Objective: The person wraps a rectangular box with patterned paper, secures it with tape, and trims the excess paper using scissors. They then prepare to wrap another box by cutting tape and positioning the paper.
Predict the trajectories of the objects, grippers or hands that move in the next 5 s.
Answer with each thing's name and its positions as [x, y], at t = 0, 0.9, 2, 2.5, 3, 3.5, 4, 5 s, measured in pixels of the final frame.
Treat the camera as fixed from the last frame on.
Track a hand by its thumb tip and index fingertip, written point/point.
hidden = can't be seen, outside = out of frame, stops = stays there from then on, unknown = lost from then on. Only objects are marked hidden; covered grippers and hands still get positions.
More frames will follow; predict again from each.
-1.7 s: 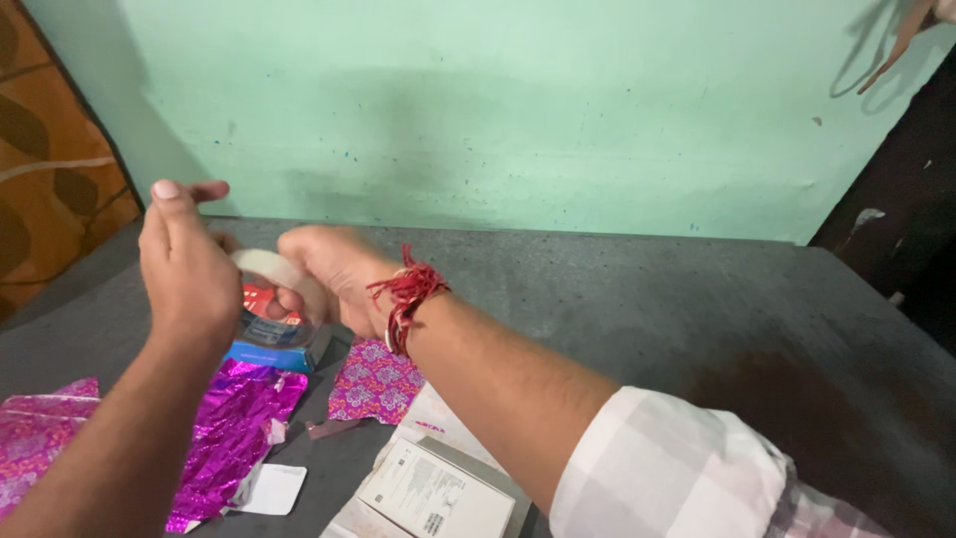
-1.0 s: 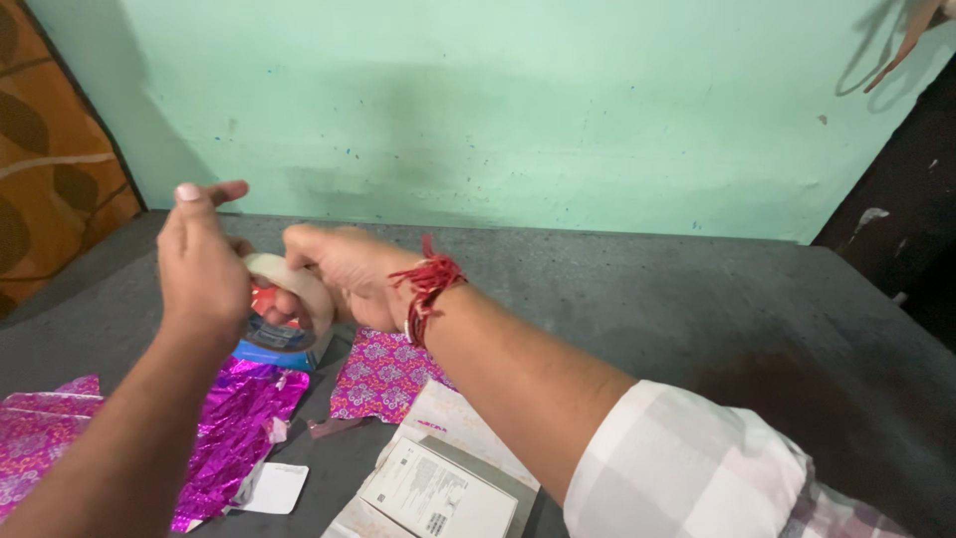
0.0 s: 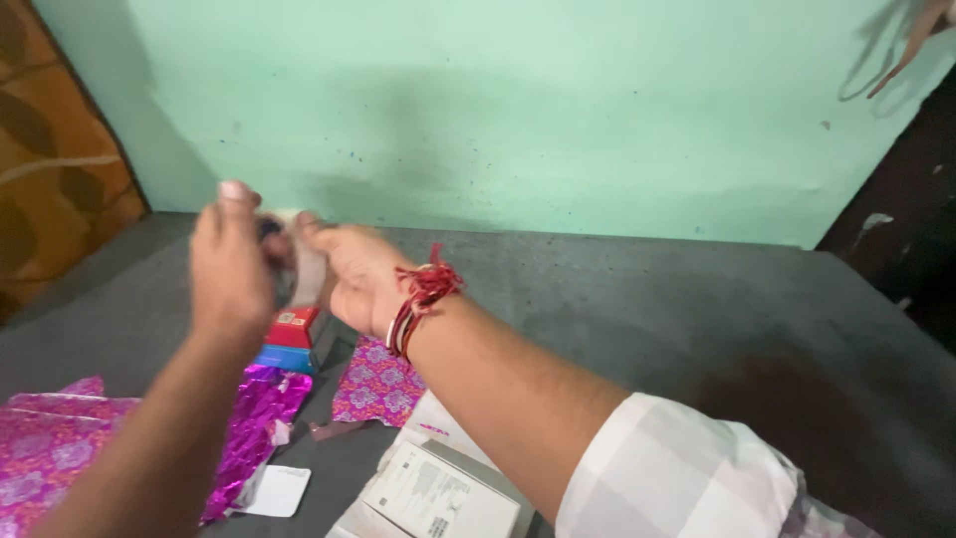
roll of clear tape: [293, 263] [311, 285] [324, 296] [315, 297] [296, 321] [281, 310] [277, 316] [250, 334]
left hand: [228, 184]/[260, 203] [277, 219]/[293, 274] [305, 222]/[304, 264] [299, 218]/[295, 272] [284, 241]/[296, 280] [262, 239]/[278, 282] [250, 250]/[251, 299] [207, 279]/[236, 330]
right hand: [303, 222]/[282, 225] [290, 290]/[325, 301] [318, 264]/[317, 295] [328, 273]/[312, 288] [312, 290]/[303, 286] [302, 296]/[307, 277] [294, 248]/[298, 237] [280, 259]/[278, 226]

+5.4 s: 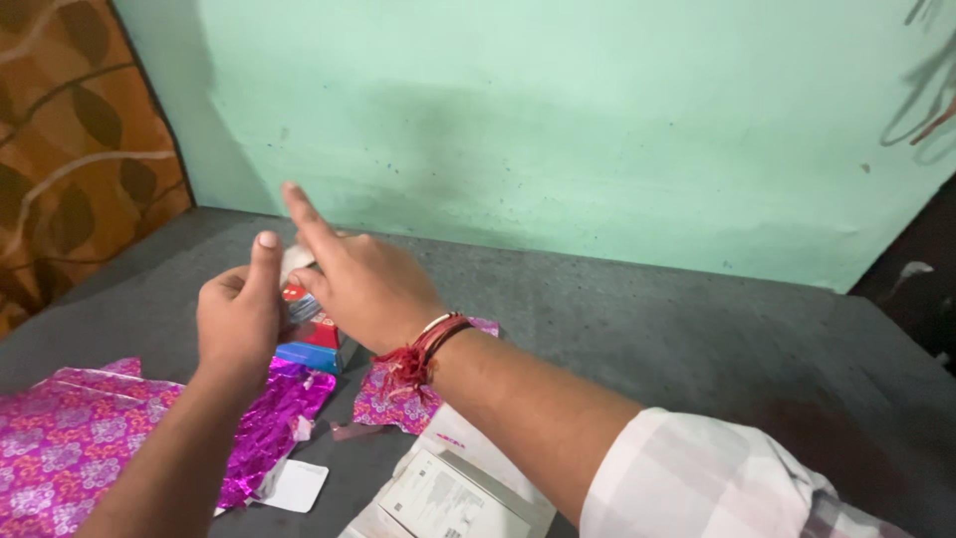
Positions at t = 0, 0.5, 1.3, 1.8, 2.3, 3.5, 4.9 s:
roll of clear tape: [299, 284] [326, 255] [348, 255] [333, 266] [313, 259] [332, 254] [325, 221]
left hand: [265, 232]/[287, 291] [297, 220]/[316, 262] [326, 197]/[338, 233] [315, 203]/[327, 239] [299, 196]/[306, 236] [324, 189]/[331, 227] [314, 187]/[279, 217]
right hand: [302, 280]/[299, 186] [323, 218]/[386, 158] [356, 215]/[372, 177] [333, 222]/[339, 185] [324, 230]/[339, 155] [345, 207]/[372, 169] [360, 214]/[412, 147]

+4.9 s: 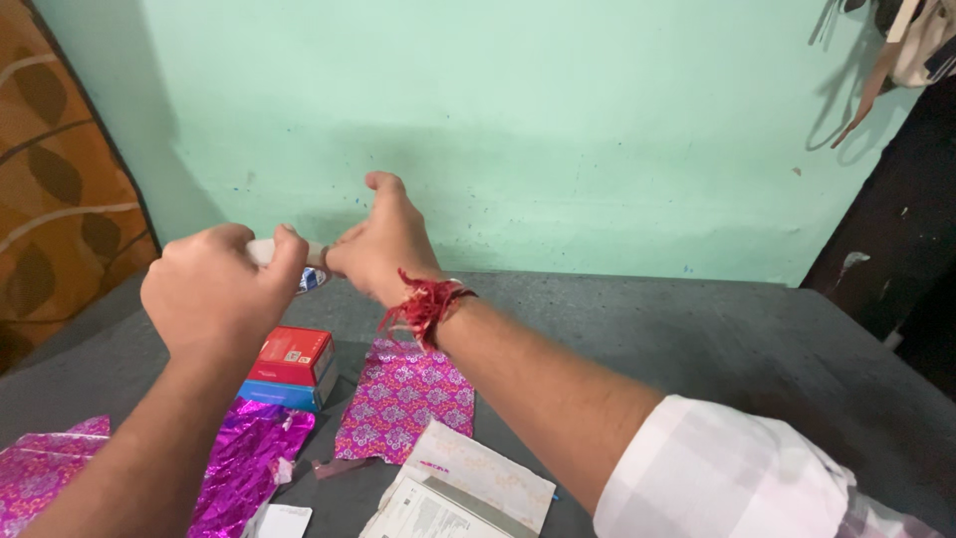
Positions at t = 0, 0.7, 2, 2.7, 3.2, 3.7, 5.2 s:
roll of clear tape: [296, 265] [290, 284] [285, 297] [302, 323] [319, 318] [303, 304] [315, 430]
left hand: [283, 233]/[250, 263] [271, 245]/[255, 270] [249, 250]/[267, 286] [288, 266]/[294, 287] [304, 268]/[304, 293] [283, 266]/[287, 294] [256, 286]/[320, 304]
right hand: [330, 256]/[379, 190] [319, 262]/[348, 204] [313, 259]/[349, 203] [299, 276]/[317, 208] [332, 245]/[369, 190] [378, 225]/[421, 182] [303, 316]/[233, 226]

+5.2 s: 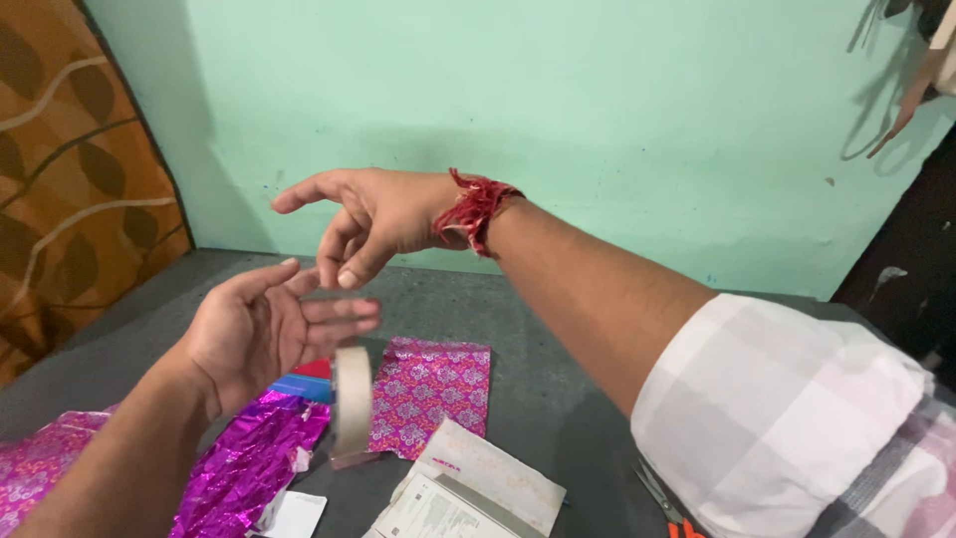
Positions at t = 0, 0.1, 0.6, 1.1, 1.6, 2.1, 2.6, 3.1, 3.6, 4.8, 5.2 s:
roll of clear tape: [351, 400] [367, 387] [346, 395] [365, 372] [350, 370] [363, 394] [402, 527] [409, 518] [487, 466] [719, 496] [591, 451]
orange-handled scissors: [669, 511] [669, 511] [669, 511] [669, 511] [669, 511] [669, 511] [669, 511] [669, 511] [669, 511] [835, 490] [779, 514]
left hand: [299, 263]/[356, 284] [301, 267]/[348, 286] [306, 278]/[365, 281] [333, 274]/[346, 289] [329, 271]/[335, 282] [341, 298]/[338, 303] [386, 437]/[394, 445] [387, 434]/[394, 442] [496, 389]/[502, 404] [687, 424]/[683, 432] [561, 370]/[559, 375]
right hand: [344, 290]/[279, 207] [349, 291]/[274, 205] [346, 286]/[250, 197] [356, 273]/[275, 182] [353, 168]/[367, 180] [425, 415]/[429, 415] [473, 512]/[475, 512] [477, 532]/[506, 496] [532, 535]/[525, 508] outside/[728, 536] outside

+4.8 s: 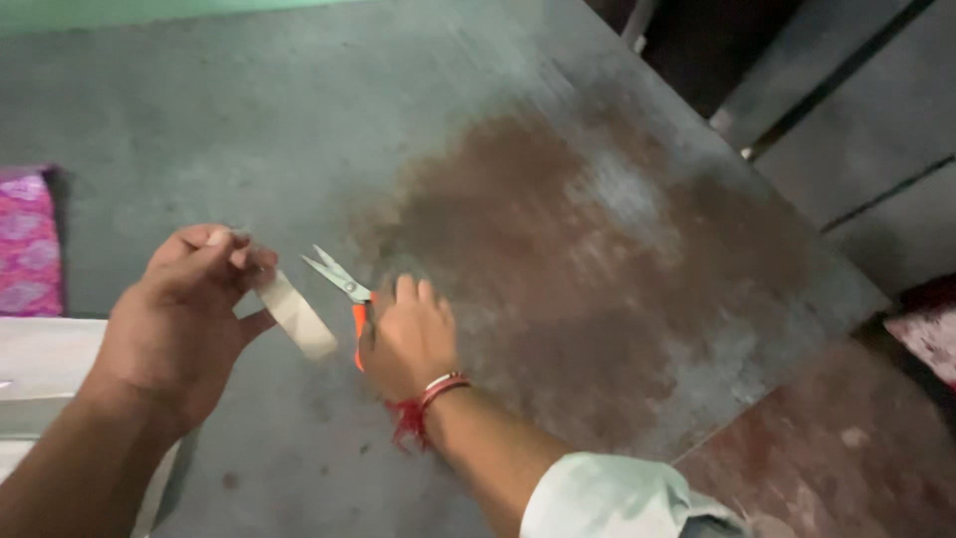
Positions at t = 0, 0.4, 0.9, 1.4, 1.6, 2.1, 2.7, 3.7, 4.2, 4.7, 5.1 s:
roll of clear tape: [296, 312] outside outside outside outside outside hidden outside outside outside outside
orange-handled scissors: [360, 296] [378, 298] [282, 391] [139, 209] [23, 190] outside outside outside outside outside outside
left hand: [224, 230]/[230, 242] outside outside outside outside outside unknown
right hand: [371, 332]/[385, 309] [334, 337]/[367, 327] [235, 381]/[244, 380] [40, 277]/[72, 279] outside/[28, 286] outside outside outside outside outside outside

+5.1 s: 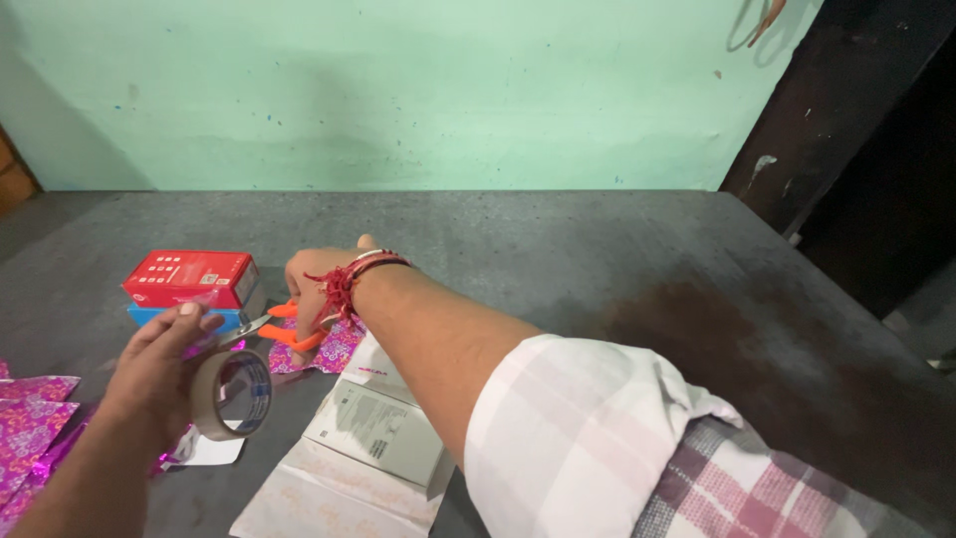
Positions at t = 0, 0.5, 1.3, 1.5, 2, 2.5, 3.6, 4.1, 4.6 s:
roll of clear tape: [232, 395] [191, 414] [198, 403] [203, 395] [230, 390] [255, 359] stops
orange-handled scissors: [260, 323] [220, 339] [227, 328] [232, 324] [270, 313] [271, 313] [554, 388] [571, 459] [571, 459]
strip of clear tape: hidden hidden hidden hidden hidden [164, 290] [515, 366] [549, 385] [471, 363]
left hand: [192, 308]/[199, 311] [142, 328]/[154, 329] [149, 311]/[167, 313] [152, 305]/[170, 309] [180, 295]/[198, 301] [151, 301]/[167, 309] [501, 368]/[508, 373] [538, 389]/[538, 395] [461, 376]/[462, 374]
right hand: [314, 367]/[320, 322] [284, 376]/[276, 323] [256, 373]/[279, 336] [263, 363]/[266, 307] [313, 347]/[319, 306] [314, 350]/[329, 316] [561, 397]/[569, 398] [553, 408]/[563, 406] [482, 355]/[471, 362]

